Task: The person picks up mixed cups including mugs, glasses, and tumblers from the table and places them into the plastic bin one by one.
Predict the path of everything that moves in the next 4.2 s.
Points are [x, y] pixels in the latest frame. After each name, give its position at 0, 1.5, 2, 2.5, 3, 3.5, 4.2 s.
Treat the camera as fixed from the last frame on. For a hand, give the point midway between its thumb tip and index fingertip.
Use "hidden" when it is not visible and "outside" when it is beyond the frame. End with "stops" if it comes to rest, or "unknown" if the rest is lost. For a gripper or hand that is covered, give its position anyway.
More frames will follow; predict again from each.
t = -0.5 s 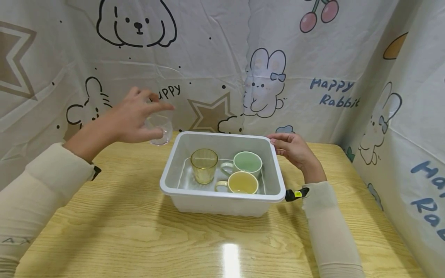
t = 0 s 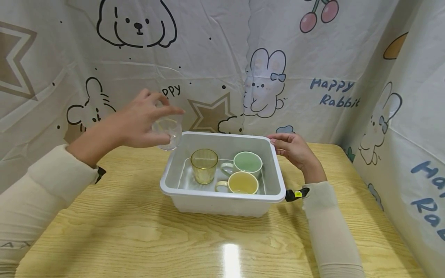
clear glass cup: [168, 133] [201, 174] [202, 176] [203, 179] [202, 181] stops
left hand: [176, 124] [208, 171] [208, 177] [208, 182] [204, 184] stops

